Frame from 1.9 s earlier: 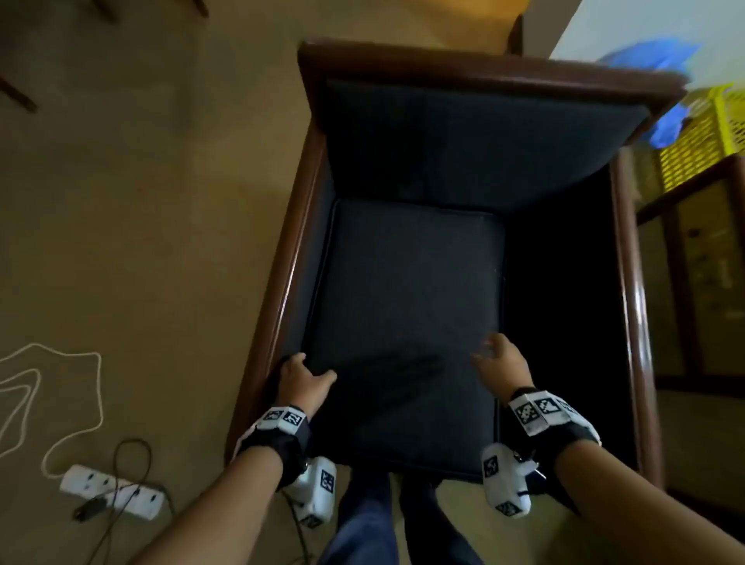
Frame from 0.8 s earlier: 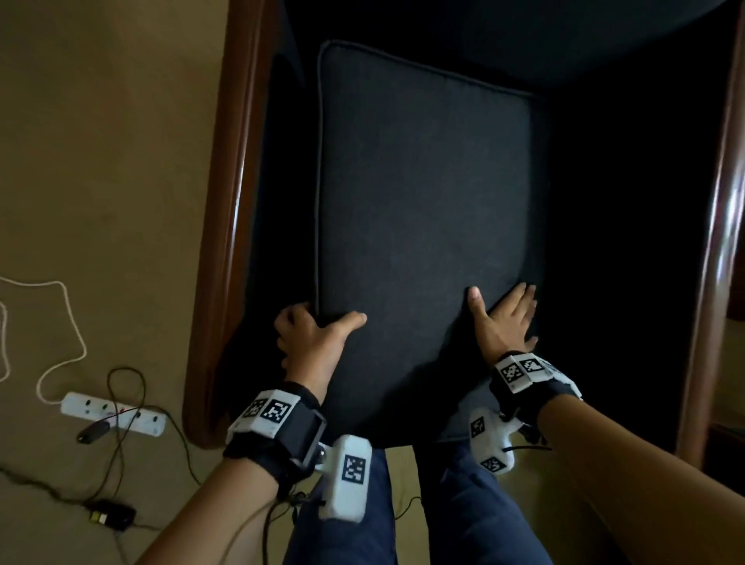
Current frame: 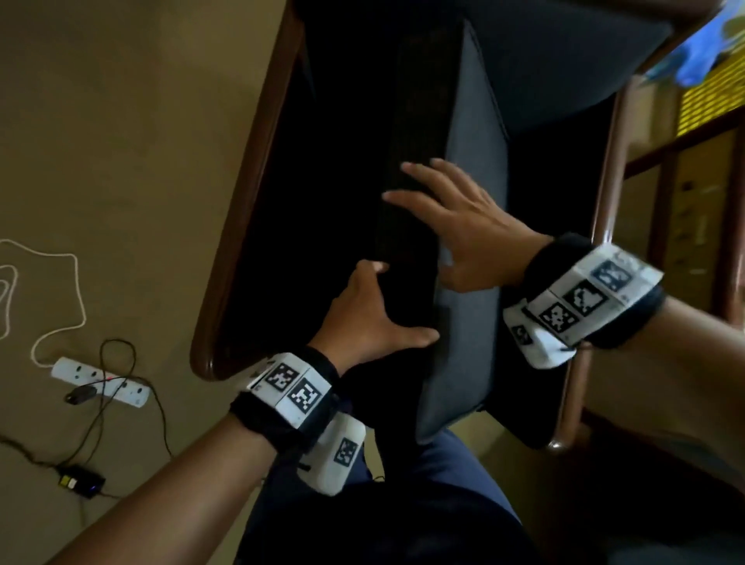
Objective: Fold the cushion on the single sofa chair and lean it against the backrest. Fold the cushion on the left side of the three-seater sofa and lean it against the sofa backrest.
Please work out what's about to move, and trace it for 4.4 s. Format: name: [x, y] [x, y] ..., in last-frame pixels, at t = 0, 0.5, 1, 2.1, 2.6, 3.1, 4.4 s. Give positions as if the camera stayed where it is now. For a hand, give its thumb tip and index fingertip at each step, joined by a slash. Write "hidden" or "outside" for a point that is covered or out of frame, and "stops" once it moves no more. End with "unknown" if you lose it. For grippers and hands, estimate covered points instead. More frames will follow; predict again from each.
dark grey armchair cushion: [452, 245] [468, 244] [481, 239] [439, 102] [415, 87] [415, 87] hidden
left hand: [440, 338]/[386, 267] [470, 345]/[388, 263] [394, 306]/[407, 202] [316, 115]/[306, 39] unknown
right hand: [423, 275]/[386, 190] [475, 267]/[401, 237] [474, 272]/[474, 204] [504, 138]/[538, 62] unknown

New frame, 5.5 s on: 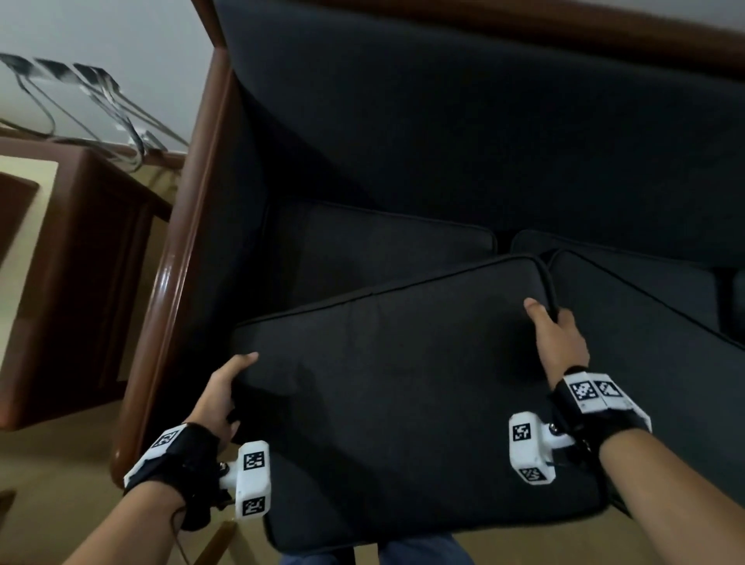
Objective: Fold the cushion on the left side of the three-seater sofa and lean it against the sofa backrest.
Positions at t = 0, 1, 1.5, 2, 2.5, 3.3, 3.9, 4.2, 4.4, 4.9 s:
dark grey sofa cushion: [407, 402] [394, 322] [393, 331] [390, 298] [429, 335] [426, 316] [418, 313] [423, 327] [485, 317] [458, 318]
left hand: [262, 357]/[273, 371] [131, 256]/[159, 277] [217, 354]/[175, 232] [215, 308]/[196, 205] [308, 386]/[334, 230] [391, 402]/[390, 157] [319, 355]/[346, 138] [257, 364]/[256, 208] [315, 361]/[325, 140] [395, 333]/[482, 45]
right hand: [532, 296]/[547, 306] [650, 280]/[627, 281] [491, 364]/[595, 251] [430, 306]/[446, 208] [547, 390]/[590, 290] [602, 434]/[719, 284] [497, 395]/[593, 155] [551, 437]/[632, 262] outside [596, 380]/[693, 224]

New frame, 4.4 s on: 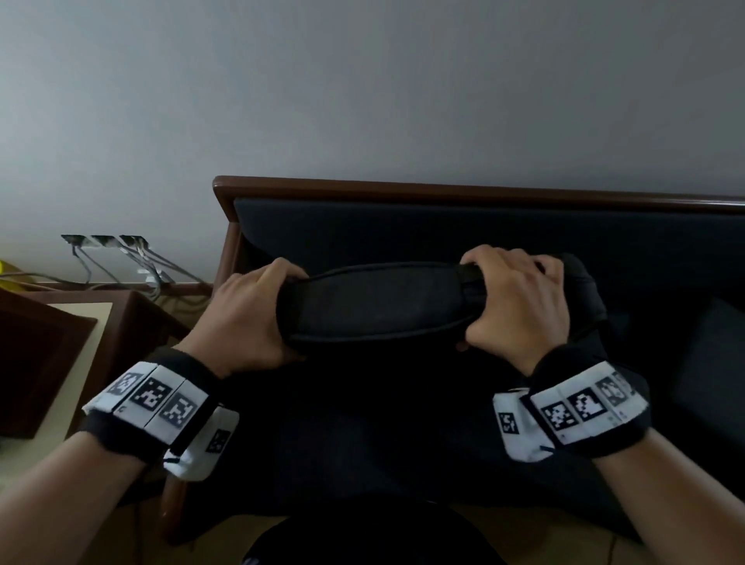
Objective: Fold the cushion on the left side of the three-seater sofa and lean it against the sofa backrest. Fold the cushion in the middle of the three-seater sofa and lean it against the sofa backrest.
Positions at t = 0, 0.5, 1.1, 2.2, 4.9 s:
dark grey sofa cushion: [390, 344] [381, 351] [399, 380] [367, 405] [333, 276]
left hand: [310, 352]/[307, 281] [337, 340]/[346, 254] [336, 391]/[336, 318] [214, 351]/[203, 369] unknown
right hand: [455, 333]/[463, 275] [438, 361]/[455, 288] [440, 389]/[461, 302] [490, 314]/[484, 321] unknown

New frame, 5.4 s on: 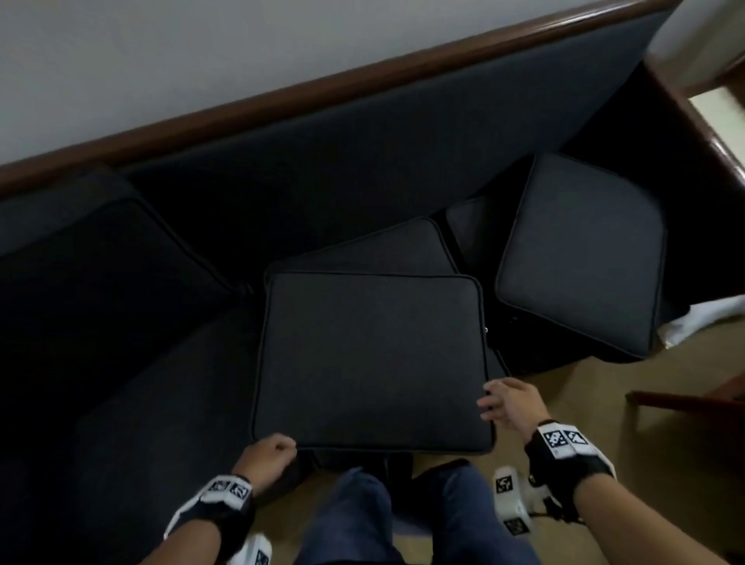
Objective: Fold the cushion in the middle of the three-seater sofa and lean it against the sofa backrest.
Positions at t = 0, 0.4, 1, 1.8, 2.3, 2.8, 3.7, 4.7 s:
dark grey sofa cushion: [372, 361] [375, 348] [378, 348] [379, 279] [393, 297] [359, 352] [243, 318] [418, 291]
left hand: [294, 457]/[296, 457] [282, 347]/[256, 341] [294, 319]/[272, 323] [216, 323]/[220, 327] [220, 343]/[218, 347] [222, 395]/[221, 370] [320, 321]/[258, 223] [393, 328]/[341, 209]
right hand: [493, 386]/[488, 391] [475, 312]/[483, 318] [482, 292]/[478, 312] [509, 210]/[499, 223] [323, 341]/[316, 274] [283, 402]/[255, 340] [318, 315]/[285, 196] [432, 286]/[410, 186]

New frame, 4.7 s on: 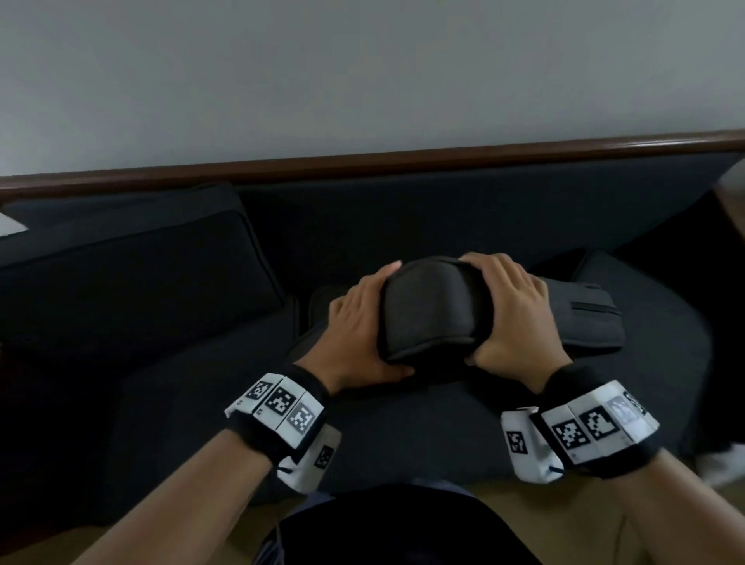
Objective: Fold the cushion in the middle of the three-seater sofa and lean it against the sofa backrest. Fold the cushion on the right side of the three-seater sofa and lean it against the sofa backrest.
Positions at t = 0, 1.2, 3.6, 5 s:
dark grey sofa cushion: [442, 344] [394, 233] [512, 244] [512, 244]
left hand: [415, 369]/[399, 265] [401, 246]/[386, 202] unknown
right hand: [456, 344]/[457, 261] [468, 233]/[493, 203] unknown

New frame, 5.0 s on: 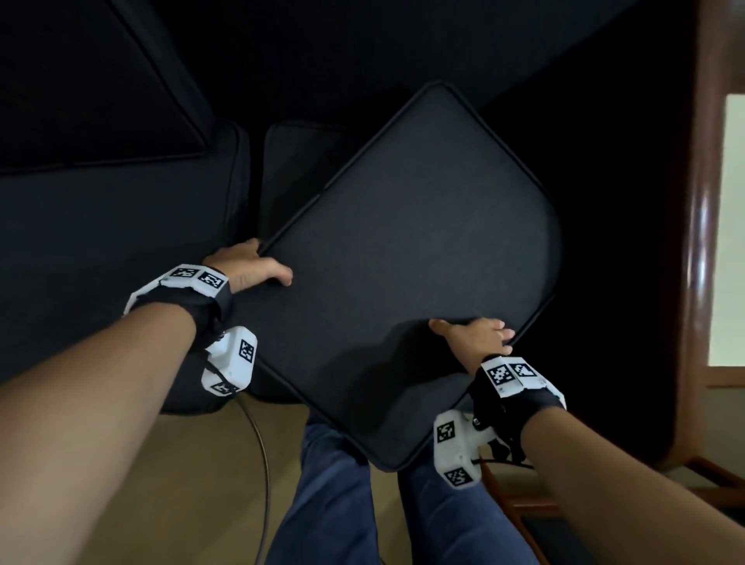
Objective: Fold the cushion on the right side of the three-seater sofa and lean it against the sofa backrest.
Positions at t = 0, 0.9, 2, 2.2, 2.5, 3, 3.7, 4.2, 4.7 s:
dark grey sofa cushion: [407, 268] [396, 291] [489, 307] [328, 221] [119, 156] [324, 169] [594, 327] [612, 246] [349, 173]
left hand: [296, 280]/[275, 259] [295, 350]/[286, 305] [303, 499]/[272, 147] unknown
right hand: [432, 322]/[506, 326] [459, 298]/[478, 255] [490, 421]/[437, 170] [427, 420]/outside [233, 284]/outside unknown

